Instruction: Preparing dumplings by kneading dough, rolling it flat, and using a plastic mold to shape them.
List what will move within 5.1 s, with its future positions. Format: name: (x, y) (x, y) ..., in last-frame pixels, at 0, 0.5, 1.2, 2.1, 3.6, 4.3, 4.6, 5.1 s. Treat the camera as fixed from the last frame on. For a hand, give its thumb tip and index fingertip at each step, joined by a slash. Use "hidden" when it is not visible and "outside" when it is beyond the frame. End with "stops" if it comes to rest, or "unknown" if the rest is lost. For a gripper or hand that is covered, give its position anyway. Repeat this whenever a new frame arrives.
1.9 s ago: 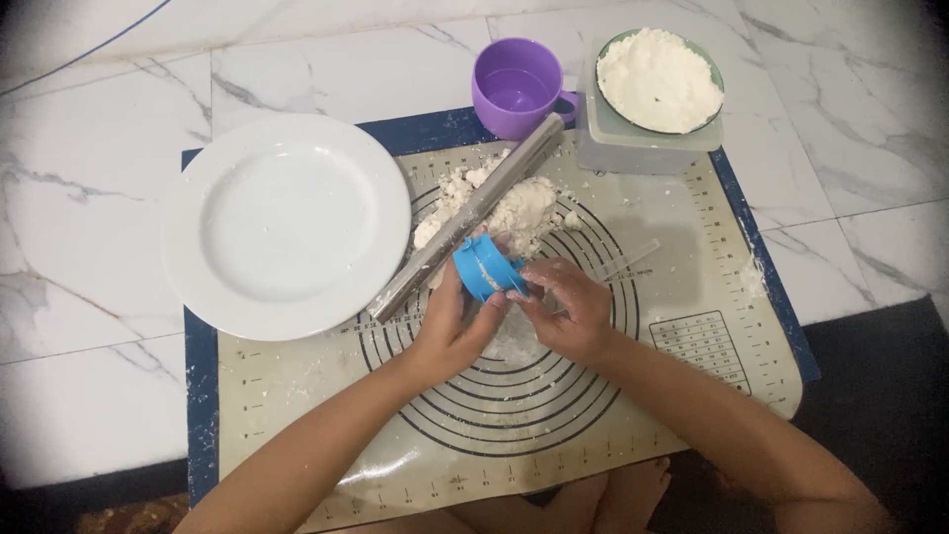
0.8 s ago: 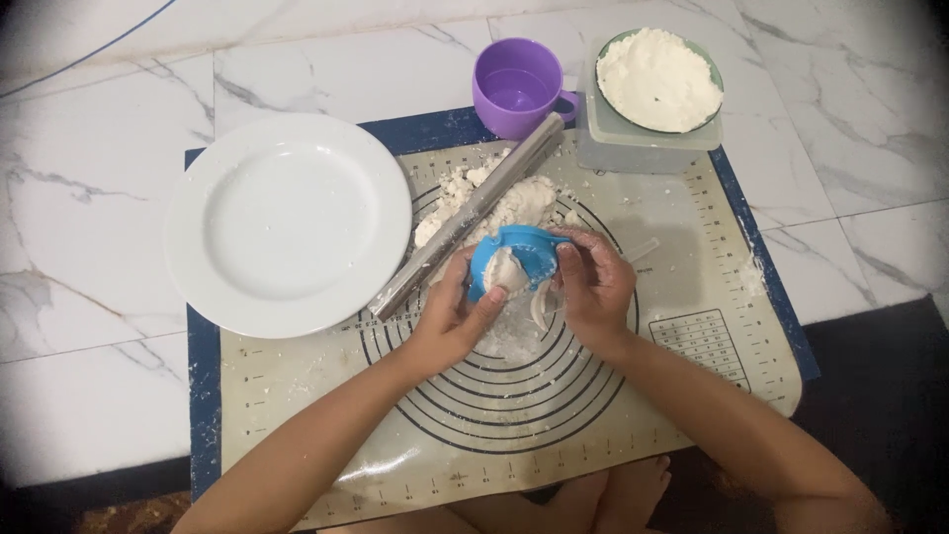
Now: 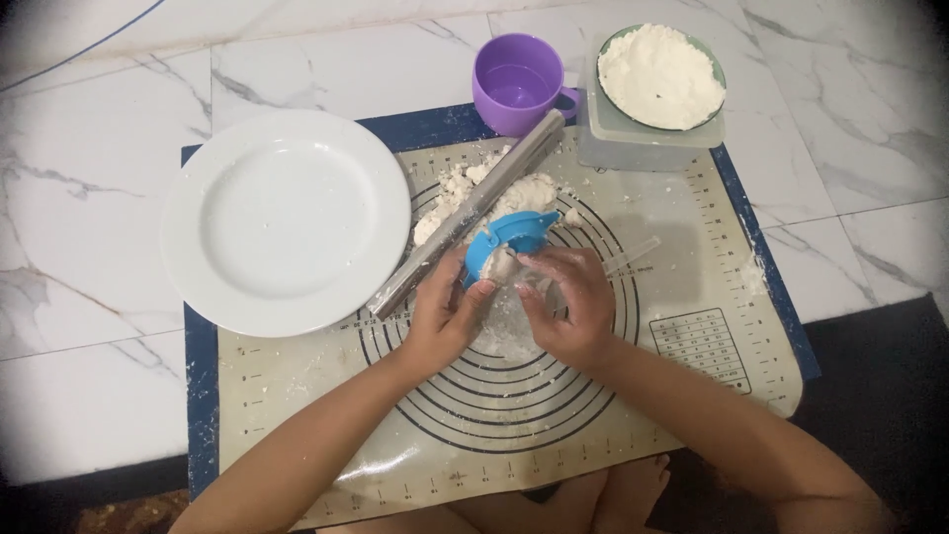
blue plastic dumpling mold: (509, 240) (515, 251) (515, 257) (505, 245) (476, 240) (404, 285) (474, 308) (462, 300)
crimped dumpling: (500, 266) (506, 276) (509, 282) (505, 274) (525, 294) (433, 167) (343, 153) (299, 153)
left hand: (490, 283)/(491, 251) (500, 294)/(503, 262) (504, 293)/(508, 265) (483, 278)/(498, 264) (444, 274)/(455, 274) (389, 355)/(403, 320) (458, 377)/(455, 355) (448, 343)/(454, 327)
right hand: (519, 280)/(525, 255) (523, 281)/(526, 273) (525, 272)/(527, 269) (492, 300)/(518, 256) (495, 295)/(505, 268) (438, 167)/(444, 144) (350, 155)/(350, 136) (309, 153)/(306, 143)

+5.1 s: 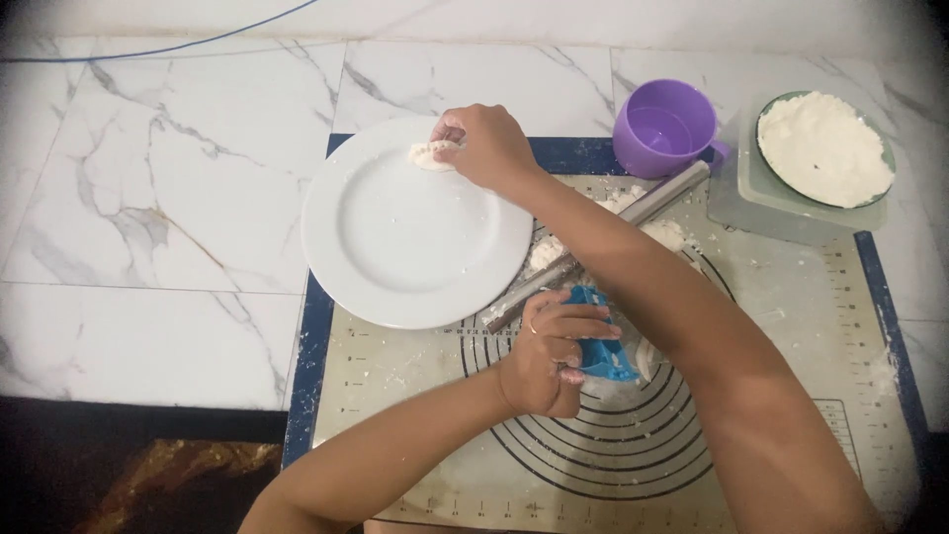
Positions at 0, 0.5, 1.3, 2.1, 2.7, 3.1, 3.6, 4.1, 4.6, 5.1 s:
blue plastic dumpling mold: (599, 335) (606, 330) (623, 334) (633, 299) (622, 300) (598, 275) (608, 320) (610, 301) (624, 308) (616, 298)
crimped dumpling: (434, 154) (466, 158) stops
clear plastic spatula: (852, 344) (852, 344) (852, 344) (760, 318) (713, 305) (664, 212) (665, 290) (667, 276) (677, 272) (671, 279)
left hand: (580, 377)/(584, 360) (579, 331)/(584, 329) (596, 292)/(598, 297) (631, 312)/(609, 301) (635, 295)/(609, 303) (609, 276)/(611, 271) (623, 322)/(623, 295) (604, 312)/(610, 286) (608, 293)/(623, 272) (615, 291)/(622, 268)
right hand: (441, 155)/(440, 145) (580, 206)/(571, 193) (614, 380)/(617, 312) (681, 309)/(673, 267) (682, 302)/(690, 300) (648, 219)/(656, 201) (637, 284)/(633, 277) (651, 281)/(650, 276) (651, 264)/(652, 250) (643, 267)/(644, 256)

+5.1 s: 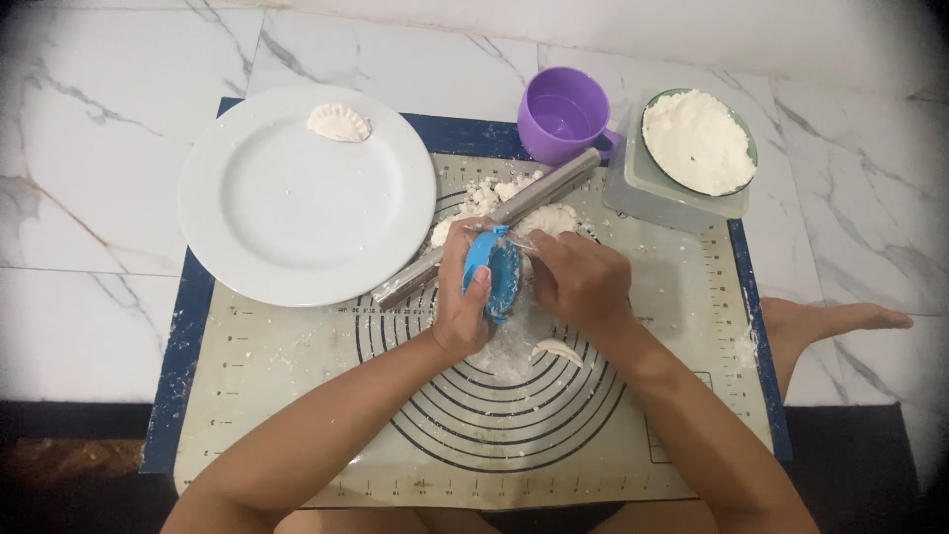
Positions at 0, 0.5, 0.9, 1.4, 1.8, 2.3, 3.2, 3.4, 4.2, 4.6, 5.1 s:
blue plastic dumpling mold: (494, 271) (498, 272) (499, 273) (482, 272) (471, 272) (476, 272) (496, 277) (496, 280) (495, 274) (502, 282) (491, 270)
clear plastic spatula: (525, 246) (525, 245) (530, 254) (519, 258) (504, 263) (517, 258) hidden hidden (657, 235) (604, 240) (541, 246)
left hand: (489, 263)/(504, 243) (504, 262)/(502, 257) (511, 272)/(513, 259) (489, 287)/(492, 243) (476, 281)/(484, 246) (480, 287)/(486, 240) (514, 286)/(495, 276) (505, 294)/(497, 278) (497, 282)/(493, 271) (519, 303)/(497, 281) (473, 256)/(480, 256)
right hand: (531, 245)/(532, 235) (531, 248)/(528, 240) (527, 243)/(537, 266) (522, 253)/(540, 269) (507, 277)/(532, 282) (520, 255)/(541, 263) (527, 276)/(541, 279) (521, 299)/(536, 288) (525, 277)/(547, 260) (526, 275)/(546, 269) (534, 246)/(562, 246)

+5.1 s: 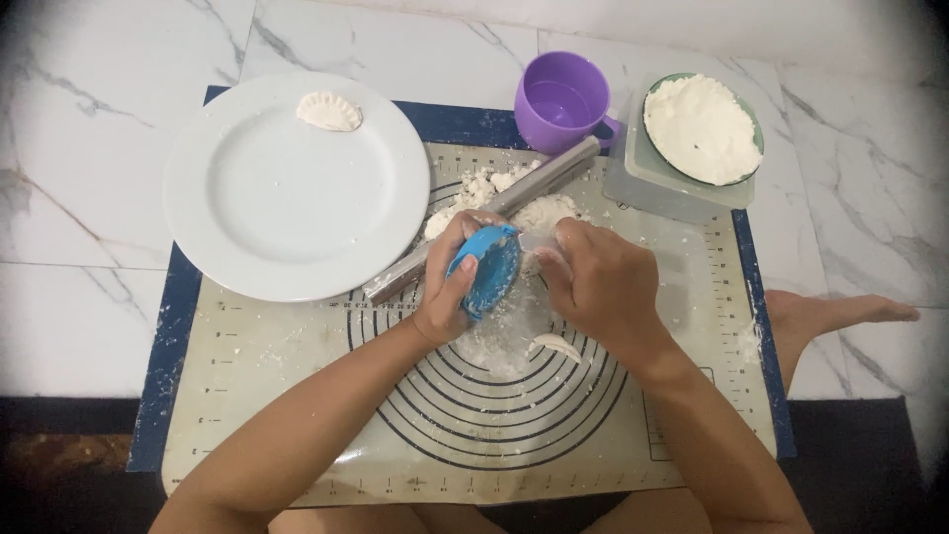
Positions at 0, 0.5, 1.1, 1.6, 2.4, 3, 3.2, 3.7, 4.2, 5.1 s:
blue plastic dumpling mold: (488, 268) (492, 270) (508, 277) (513, 288) (511, 304) (512, 307) (511, 309) (511, 314) (509, 315) (513, 292)
clear plastic spatula: (540, 243) (534, 249) (536, 250) (533, 262) (542, 276) (543, 285) (544, 285) (544, 290) (544, 297) (548, 271)
left hand: (469, 254)/(477, 253) (479, 259)/(489, 258) (489, 243)/(518, 264) (494, 248)/(520, 274) (494, 242)/(520, 285) (501, 250)/(529, 285) (502, 253)/(533, 281) (504, 253)/(538, 283) (514, 254)/(527, 293) (495, 260)/(519, 280)
right hand: (533, 243)/(562, 244) (530, 245)/(557, 261) (533, 240)/(554, 262) (525, 265)/(558, 262) (530, 278)/(557, 261) (528, 287)/(549, 265) (526, 291)/(547, 264) (522, 300)/(548, 265) (513, 314)/(542, 273) (531, 273)/(557, 253)

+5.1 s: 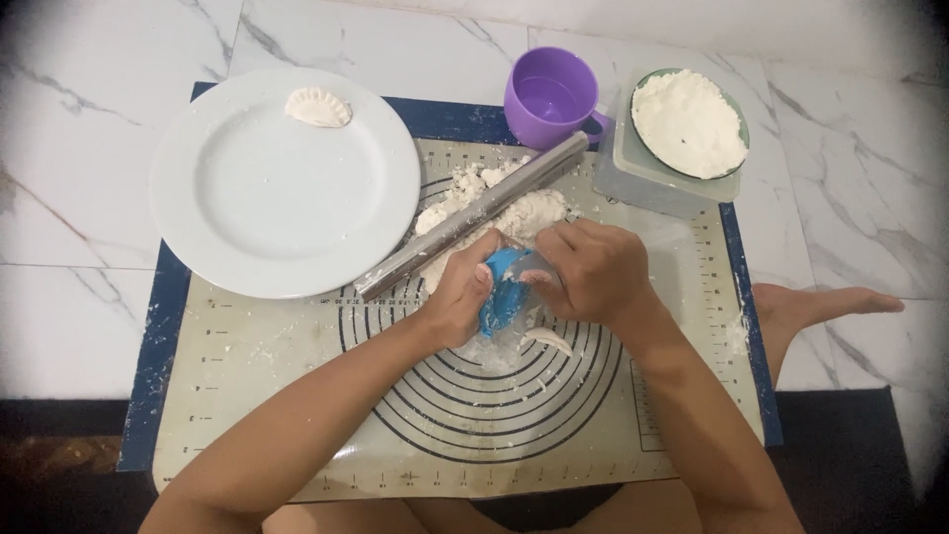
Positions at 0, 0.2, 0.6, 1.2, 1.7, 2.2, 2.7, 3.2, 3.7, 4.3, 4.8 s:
blue plastic dumpling mold: (503, 289) (503, 292) (498, 284) (498, 279) (498, 280) (501, 275) (493, 272) stops
clear plastic spatula: (538, 267) (537, 271) (537, 272) (543, 252) (541, 250) (531, 240) (539, 242) (539, 243) (528, 242) (524, 235) (533, 240)
left hand: (484, 257)/(509, 277) (491, 263)/(511, 277) (474, 248)/(504, 270) (462, 248)/(505, 268) (471, 251)/(504, 263) (488, 255)/(504, 261) (455, 251)/(496, 258) (466, 252)/(502, 256) (477, 248)/(504, 262) (463, 241)/(491, 255) (471, 252)/(490, 260)
right hand: (521, 269)/(547, 250) (515, 276)/(545, 256) (517, 276)/(541, 250) (523, 246)/(556, 238) (530, 246)/(555, 237) (527, 235)/(563, 262) (536, 225)/(568, 259) (531, 231)/(560, 246) (519, 233)/(547, 254) (525, 235)/(562, 259) (523, 228)/(554, 259)

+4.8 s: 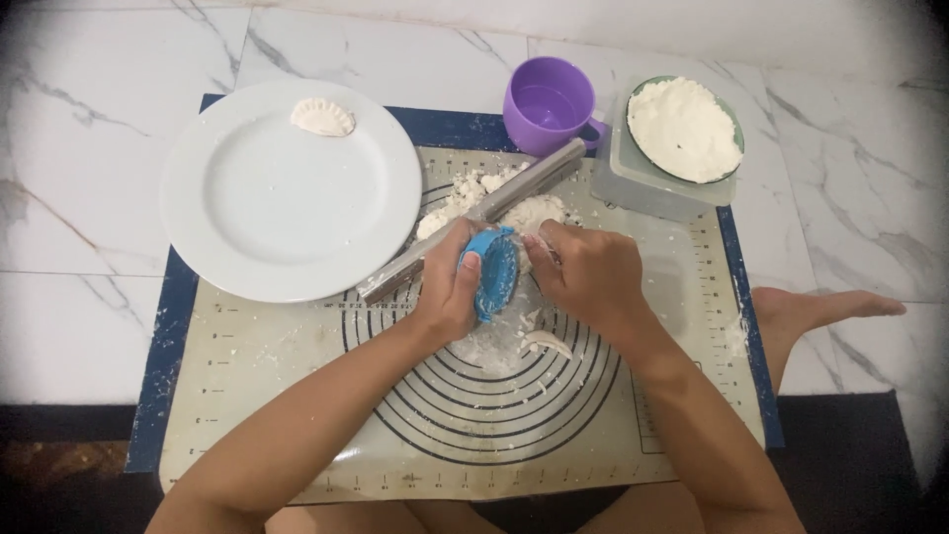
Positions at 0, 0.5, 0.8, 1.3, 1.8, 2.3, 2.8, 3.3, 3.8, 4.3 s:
blue plastic dumpling mold: (494, 273) (494, 273) (495, 276) (496, 278) (497, 283) (499, 306) (497, 320) (494, 318) (498, 286) (488, 294)
clear plastic spatula: (534, 242) (532, 241) (530, 243) (529, 248) (522, 257) (517, 276) (622, 269) (629, 274) (557, 287) (613, 270)
left hand: (472, 252)/(491, 261) (472, 254)/(496, 257) (480, 257)/(502, 257) (474, 258)/(505, 255) (483, 258)/(510, 261) (501, 249)/(520, 295) (518, 270)/(515, 314) (517, 262)/(521, 303) (485, 262)/(515, 269) (484, 347)/(489, 280)
right hand: (523, 230)/(555, 261) (519, 232)/(551, 258) (518, 234)/(552, 260) (516, 241)/(549, 256) (510, 249)/(545, 262) (520, 260)/(544, 247) (505, 288)/(521, 256) (508, 298)/(514, 267) (519, 286)/(530, 261) (501, 303)/(530, 312)

